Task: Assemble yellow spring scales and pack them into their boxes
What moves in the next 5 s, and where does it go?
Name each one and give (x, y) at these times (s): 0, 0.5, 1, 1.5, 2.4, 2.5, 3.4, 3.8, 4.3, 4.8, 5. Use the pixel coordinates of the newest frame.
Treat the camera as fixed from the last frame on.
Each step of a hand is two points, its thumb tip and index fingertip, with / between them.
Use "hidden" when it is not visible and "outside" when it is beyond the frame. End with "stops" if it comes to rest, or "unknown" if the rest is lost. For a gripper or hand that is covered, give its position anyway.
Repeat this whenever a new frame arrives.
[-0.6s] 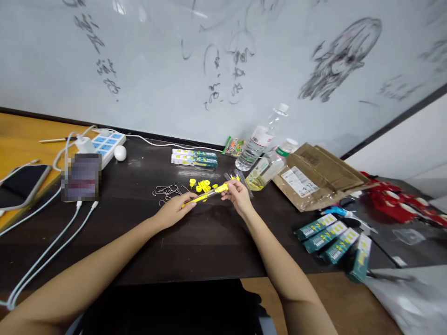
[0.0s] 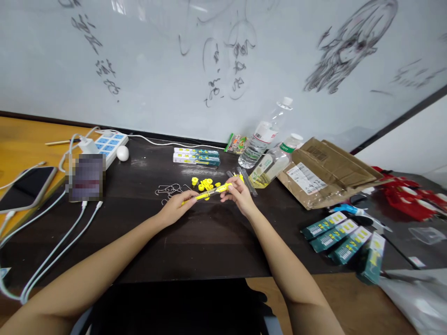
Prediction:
yellow spring scale: (212, 192) (182, 212) (174, 204) (178, 208) (180, 222) (181, 222) (182, 219) (183, 220) (179, 220) (175, 221) (178, 220)
left hand: (195, 200)/(200, 198) (192, 191)/(191, 188) (178, 186)/(177, 178) (190, 193)/(189, 183) (198, 204)/(196, 202) (198, 204)/(196, 203) (196, 194)/(193, 199) (196, 194)/(194, 200) (193, 193)/(189, 209) (191, 194)/(194, 206) (194, 192)/(194, 207)
right hand: (228, 187)/(229, 185) (200, 196)/(197, 187) (187, 195)/(181, 190) (197, 195)/(197, 197) (199, 201)/(199, 202) (199, 201)/(199, 202) (199, 195)/(207, 194) (198, 197)/(200, 203) stops

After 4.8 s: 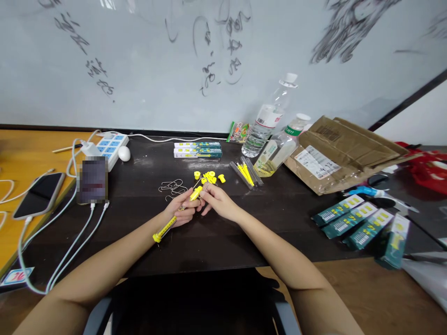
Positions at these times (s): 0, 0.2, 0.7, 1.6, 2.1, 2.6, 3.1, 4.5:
yellow spring scale: (177, 216) (181, 215) (187, 210) (187, 209) (184, 212) (195, 204) (204, 196) (213, 186)
left hand: (193, 188)/(195, 200) (195, 186)/(196, 201) (198, 193)/(200, 183) (199, 194)/(203, 180) (196, 189)/(206, 202) (199, 193)/(207, 205) (203, 197)/(210, 196) (208, 206)/(209, 191)
right hand: (199, 193)/(202, 197) (200, 191)/(204, 196) (202, 189)/(201, 186) (202, 192)/(203, 191) (203, 194)/(194, 187) (211, 187)/(203, 182) (212, 179)/(204, 179) (213, 176)/(215, 179)

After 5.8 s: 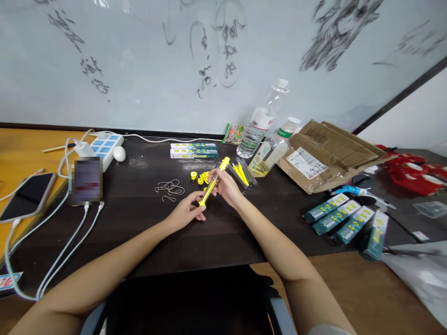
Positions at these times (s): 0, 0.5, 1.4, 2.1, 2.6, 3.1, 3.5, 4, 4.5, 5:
yellow spring scale: (213, 184) (212, 185) (214, 187) (213, 185) (215, 187) (214, 186) (214, 185) (223, 180) (212, 185) (214, 185)
right hand: (218, 171)/(211, 175) (215, 173)/(210, 177) (217, 171)/(215, 175) (212, 175)/(210, 177) (230, 163)/(221, 165) (230, 165)/(223, 159) (219, 172)/(218, 160) (232, 161)/(226, 168) (213, 177)/(209, 175) (215, 178)/(212, 174)

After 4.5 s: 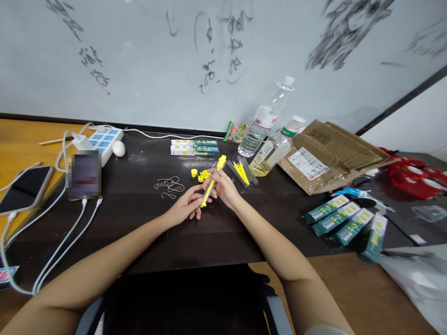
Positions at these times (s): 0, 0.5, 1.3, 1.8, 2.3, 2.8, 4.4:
yellow spring scale: (212, 182) (215, 182) (229, 177) (222, 181) (208, 181) (199, 193) (192, 194)
teal and white scale box: (375, 238) (375, 238) (375, 238) (375, 238) (375, 238) (375, 238) (444, 245)
left hand: (205, 199)/(207, 187) (207, 204)/(208, 188) (207, 206)/(208, 185) (207, 208)/(206, 179) (202, 194)/(204, 192) (200, 199)/(196, 182) (197, 198)/(199, 187)
right hand: (214, 174)/(210, 172) (216, 176)/(213, 172) (233, 162)/(231, 160) (227, 165)/(224, 164) (223, 166)/(220, 175) (213, 175)/(206, 176) (402, 221)/(400, 215)

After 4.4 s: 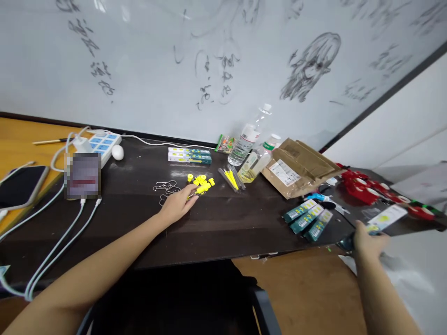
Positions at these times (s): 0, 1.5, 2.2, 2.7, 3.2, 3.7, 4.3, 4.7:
yellow spring scale: (190, 194) (186, 201) (186, 201) (191, 207) (185, 200) (180, 203) (180, 204) (185, 202)
teal and white scale box: (374, 226) (220, 195) (232, 196) (229, 196) (233, 197) stops
left hand: (195, 197)/(196, 188) (191, 197)/(197, 189) (197, 211)/(207, 203) (198, 209)/(198, 206) (193, 204)/(192, 201) (185, 204)/(186, 202) (189, 207)/(191, 201) (196, 205)/(195, 200)
right hand: (350, 213)/(349, 209) (208, 199)/(205, 185) (206, 197)/(201, 192) (206, 205)/(201, 193) (208, 203)/(205, 190) (205, 206)/(202, 193) (201, 207)/(199, 194) (205, 205)/(202, 192)

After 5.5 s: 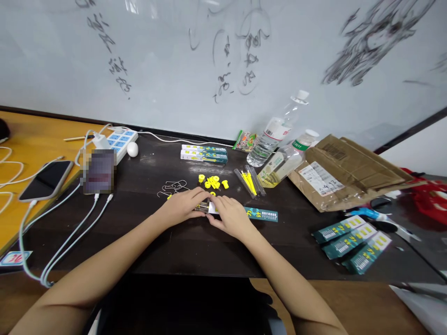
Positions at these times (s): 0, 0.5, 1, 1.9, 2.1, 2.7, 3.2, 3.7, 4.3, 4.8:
yellow spring scale: (197, 207) (228, 161) (218, 150) (217, 165) (214, 167) (211, 167) (212, 171) (211, 170) hidden hidden
teal and white scale box: (243, 211) (256, 197) (205, 188) (206, 189) (204, 191) (205, 189) (205, 189) (205, 188) (208, 186) (213, 186)
left hand: (207, 214)/(211, 198) (203, 201)/(204, 178) (207, 151)/(207, 127) (207, 151)/(210, 145) (207, 150)/(210, 143) (199, 151)/(220, 141) (215, 163)/(219, 144) (210, 162)/(212, 146) (213, 163)/(222, 149) (221, 163)/(231, 147)
right hand: (208, 214)/(208, 198) (237, 188)/(250, 168) (211, 163)/(212, 152) (208, 172)/(216, 158) (202, 176)/(211, 161) (198, 178)/(210, 162) (198, 178)/(209, 162) (200, 179)/(209, 163) (207, 173)/(218, 156) (226, 159)/(222, 164)

